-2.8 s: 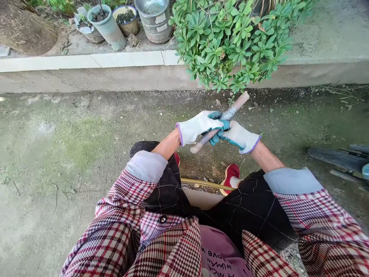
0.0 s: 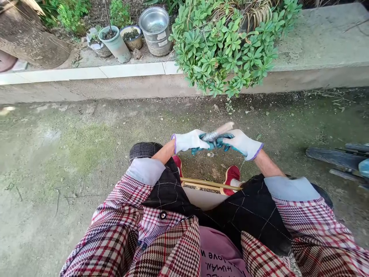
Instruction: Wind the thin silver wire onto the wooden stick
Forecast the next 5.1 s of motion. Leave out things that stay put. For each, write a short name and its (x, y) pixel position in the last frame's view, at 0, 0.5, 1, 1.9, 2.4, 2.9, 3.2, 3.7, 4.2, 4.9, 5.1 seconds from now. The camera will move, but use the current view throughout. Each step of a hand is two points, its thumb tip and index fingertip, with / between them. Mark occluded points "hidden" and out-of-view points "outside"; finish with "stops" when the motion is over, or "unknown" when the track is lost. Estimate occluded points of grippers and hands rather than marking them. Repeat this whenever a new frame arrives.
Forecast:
thick wooden stick with wire coil: (206, 138) (199, 138) (208, 142) (192, 126) (192, 123) (192, 119) (187, 115) (180, 115) (175, 115) (168, 114) (166, 115)
thinner dark stick with small wire coil: (210, 155) (214, 154) (219, 154) (231, 153) (215, 152) (214, 151) (221, 147) (228, 144) (242, 137) (252, 133) (254, 134)
thin silver wire: hidden hidden hidden (206, 131) (207, 130) (208, 129) (205, 123) (204, 118) (208, 114) (211, 111) (211, 111)
left hand: (211, 145)/(209, 144) (197, 143)/(196, 141) (209, 156)/(209, 153) (196, 133)/(195, 130) unknown
right hand: (218, 141)/(216, 144) (221, 139)/(219, 141) (217, 144)/(212, 145) (220, 140)/(216, 142) (219, 140)/(218, 143) (215, 143)/(214, 148) (223, 134)/(212, 133) (225, 131)/(224, 128) (231, 127)/(238, 122) (245, 125)/(252, 122) (246, 126)/(253, 122)

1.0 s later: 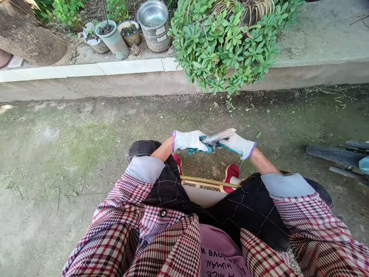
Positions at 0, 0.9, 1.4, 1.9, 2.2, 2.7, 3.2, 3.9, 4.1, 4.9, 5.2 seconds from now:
thick wooden stick with wire coil: (208, 140) (192, 124) (192, 121) (192, 117) (187, 113) (180, 113) (174, 113) (167, 112) (165, 113) (180, 126) (193, 164)
thinner dark stick with small wire coil: (219, 152) (230, 151) (215, 151) (214, 149) (221, 145) (228, 141) (241, 135) (252, 131) (254, 131) (304, 113) (283, 117)
thin silver wire: hidden (206, 128) (207, 128) (208, 127) (204, 121) (204, 116) (208, 111) (210, 108) (211, 109) (249, 109) (246, 131)
left hand: (209, 154)/(208, 151) (195, 131)/(195, 128) unknown
right hand: (216, 142)/(212, 143) (220, 138)/(216, 140) (219, 138)/(218, 141) (214, 141)/(214, 146) (222, 131)/(212, 130) (225, 128)/(224, 126) (231, 124)/(238, 120) (245, 122)/(252, 120) (247, 123)/(254, 119) (297, 103)/(303, 102) (276, 109)/(282, 104)

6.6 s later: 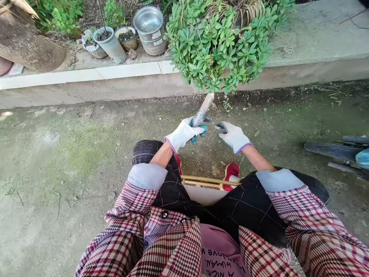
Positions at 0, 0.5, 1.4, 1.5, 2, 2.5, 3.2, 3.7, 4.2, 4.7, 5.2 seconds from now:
thick wooden stick with wire coil: (197, 122) (194, 118) (176, 115) (173, 114) (205, 161) (194, 127) (203, 138) (195, 127) (181, 128) (179, 122) (190, 128)
thinner dark stick with small wire coil: (221, 129) (192, 165) (217, 176) stops
thin silver wire: hidden (208, 123) (204, 121) (203, 121) (218, 143) (203, 139) (204, 134) (205, 130) (203, 136) (202, 136) (200, 151)
left hand: (206, 129)/(209, 120) (202, 126)/(205, 120) (186, 115)/(187, 113) (184, 113)/(184, 111) (200, 159)/(204, 159) (200, 133)/(199, 131) (205, 143)/(206, 141) (203, 121)/(206, 124) (190, 120)/(186, 120) (188, 123)/(183, 120) (203, 131)/(201, 128)
right hand: (219, 136)/(216, 128) (213, 135)/(215, 134) (221, 134)/(221, 135) (222, 134)/(223, 135) (223, 132)/(225, 135) (209, 147)/(209, 150) (213, 140)/(213, 142) (213, 138)/(210, 140) (217, 144)/(214, 146) (217, 147)/(213, 152) (213, 156)/(214, 161)

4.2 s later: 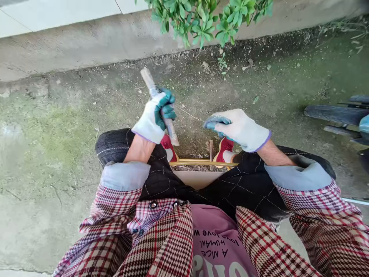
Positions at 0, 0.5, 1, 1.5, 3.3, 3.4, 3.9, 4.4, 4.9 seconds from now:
thick wooden stick with wire coil: (160, 108) (156, 99) (173, 106) (191, 130) (180, 121) (180, 121) (160, 107) (145, 142) (153, 164)
thinner dark stick with small wire coil: (211, 154) (211, 154) (211, 154) (211, 154) hidden (215, 157) (202, 115) (241, 111) (287, 103)
thin silver wire: (191, 115) (190, 116) (189, 134) (207, 123) hidden hidden hidden (167, 120) (191, 173)
left hand: (172, 94)/(165, 95) (170, 98)/(162, 95) (191, 109)/(188, 103) (207, 131)/(205, 131) (192, 123)/(190, 122) (192, 122)/(190, 121) (176, 102)/(172, 103) (164, 135)/(162, 131) (162, 149)/(162, 145)
right hand: (210, 125)/(206, 127) (209, 127)/(205, 132) (205, 137)/(206, 142) (205, 134)/(207, 133) unknown

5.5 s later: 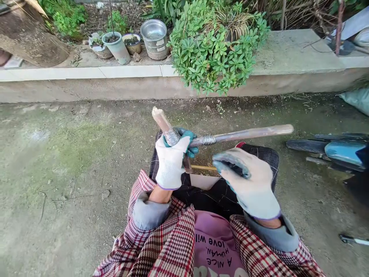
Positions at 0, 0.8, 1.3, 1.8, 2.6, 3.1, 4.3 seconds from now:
thick wooden stick with wire coil: (174, 142) (183, 147) (188, 158) (183, 161) (197, 158) (196, 160) (214, 147)
thinner dark stick with small wire coil: (239, 135) (223, 163) (228, 182) (223, 193) (222, 180) (223, 182) (227, 180)
thin silver wire: (205, 156) (206, 149) (213, 159) (210, 161) (212, 158) (209, 150) (225, 149)
left hand: (192, 134)/(187, 136) (200, 143)/(194, 142) (204, 162)/(200, 158) (198, 163)/(195, 160) (213, 160)/(209, 158) (211, 161)/(207, 162) (223, 153)/(220, 149)
right hand: (215, 160)/(211, 157) (217, 150)/(214, 151) (228, 145)/(227, 147) (217, 164)/(218, 167) (217, 157)/(217, 158) (217, 160)/(211, 149) (230, 153)/(227, 150)

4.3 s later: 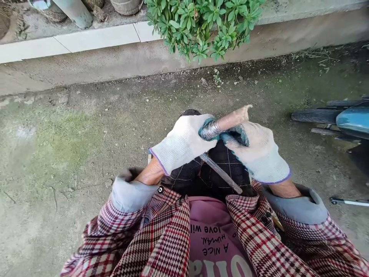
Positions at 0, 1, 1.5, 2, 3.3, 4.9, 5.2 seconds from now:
thick wooden stick with wire coil: (205, 133) (189, 141) (197, 156) (182, 142) (192, 163) (176, 152) (177, 155)
thinner dark stick with small wire coil: (220, 172) (217, 178) (221, 176) (213, 177) hidden (208, 181) (208, 183)
thin silver wire: (219, 135) (206, 136) (202, 136) (199, 137) hidden (192, 145) (190, 145)
left hand: (215, 140)/(212, 135) (204, 147)/(201, 149) (202, 153)/(208, 149) (197, 146)/(195, 144) (198, 159)/(202, 159) (188, 153)/(180, 158) (191, 159)/(184, 163)
right hand: (226, 138)/(221, 135) (216, 150)/(211, 146) (207, 141)/(212, 150) (212, 148)/(205, 143) unknown

